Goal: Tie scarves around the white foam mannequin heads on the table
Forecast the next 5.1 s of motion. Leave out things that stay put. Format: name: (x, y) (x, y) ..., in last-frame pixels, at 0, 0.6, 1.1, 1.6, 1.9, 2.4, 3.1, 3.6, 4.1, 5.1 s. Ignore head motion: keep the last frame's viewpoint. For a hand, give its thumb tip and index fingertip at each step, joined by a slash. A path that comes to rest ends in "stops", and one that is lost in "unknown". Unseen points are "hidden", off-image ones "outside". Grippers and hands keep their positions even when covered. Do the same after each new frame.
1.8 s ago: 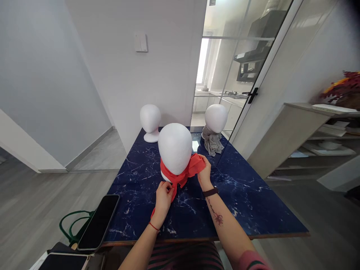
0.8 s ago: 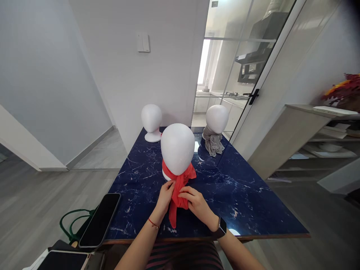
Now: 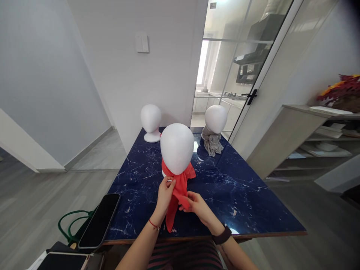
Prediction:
white foam mannequin head: (177, 149) (177, 149) (176, 150) (190, 146) (223, 146) (238, 143) (238, 140) stops
coral red sheer scarf: (178, 191) (178, 189) (177, 190) (184, 185) (213, 182) (232, 175) (233, 170) stops
left hand: (176, 180)/(175, 180) (166, 185)/(163, 175) (170, 183)/(165, 162) (180, 178)/(172, 161) (207, 177)/(201, 158) (225, 173)/(220, 156) (204, 185)/(206, 178) (177, 172)/(178, 169) (176, 171)/(177, 169) (170, 169)/(171, 167)
right hand: (183, 195)/(182, 196) (191, 185)/(192, 175) unknown

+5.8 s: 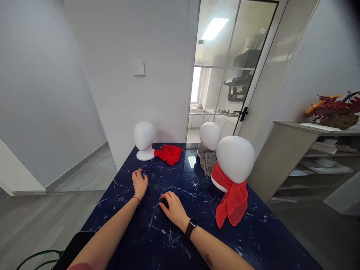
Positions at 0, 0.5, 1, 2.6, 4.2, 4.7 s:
white foam mannequin head: (145, 138) (145, 138) (144, 137) hidden (161, 175) (160, 177)
left hand: (144, 175)/(144, 170) (145, 155)/(135, 152) (150, 153)/(142, 149) unknown
right hand: (161, 203)/(161, 200) (162, 193)/(163, 199) (163, 192)/(163, 198) (164, 191)/(165, 198) (175, 188)/(172, 186) unknown

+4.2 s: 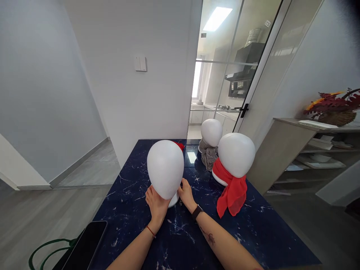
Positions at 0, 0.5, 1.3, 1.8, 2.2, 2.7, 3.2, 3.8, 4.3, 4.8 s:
long bright red scarf: (180, 146) (180, 146) (191, 161) (198, 202) (199, 201) (199, 201) (194, 209) (194, 210) (198, 206) (197, 204)
left hand: (170, 192)/(156, 184) (168, 193)/(154, 185) (168, 191)/(155, 183) (171, 192)/(155, 182) (171, 189)/(159, 178) (164, 197)/(150, 193) (191, 211)/(194, 196) (192, 219)/(201, 206) (192, 211)/(194, 217) (184, 208)/(192, 207)

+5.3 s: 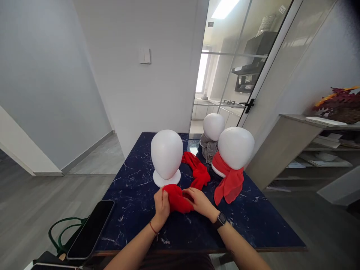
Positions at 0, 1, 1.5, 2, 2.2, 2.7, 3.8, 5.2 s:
long bright red scarf: (184, 195) (194, 205) (202, 216) (198, 217) (197, 210) (185, 220) (177, 222) (181, 214)
left hand: (166, 189)/(171, 197) (149, 223)/(150, 220) unknown
right hand: (185, 199)/(181, 194) (177, 219)/(174, 202) (193, 248)/(181, 238) (223, 218)/(216, 207) (212, 207)/(207, 198) (216, 221)/(207, 211) (187, 228)/(185, 228) (211, 215)/(207, 210)

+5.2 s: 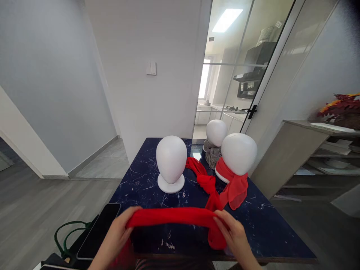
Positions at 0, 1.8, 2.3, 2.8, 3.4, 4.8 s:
long bright red scarf: (186, 217) (181, 140) (174, 132) (192, 150) (189, 176) (165, 205)
left hand: (129, 226)/(143, 209) (118, 149)/(117, 145) (136, 141)/(136, 138) (133, 142)/(133, 137) (144, 173)/(147, 170) (162, 185)/(162, 182)
right hand: (215, 220)/(211, 214) (240, 136)/(237, 144) (194, 128)/(196, 127) (197, 152)/(197, 149) (199, 187)/(201, 189) (195, 175)/(194, 175)

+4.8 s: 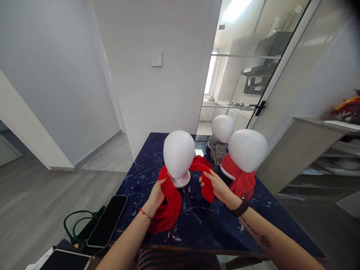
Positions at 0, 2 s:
long bright red scarf: (172, 199) (193, 205)

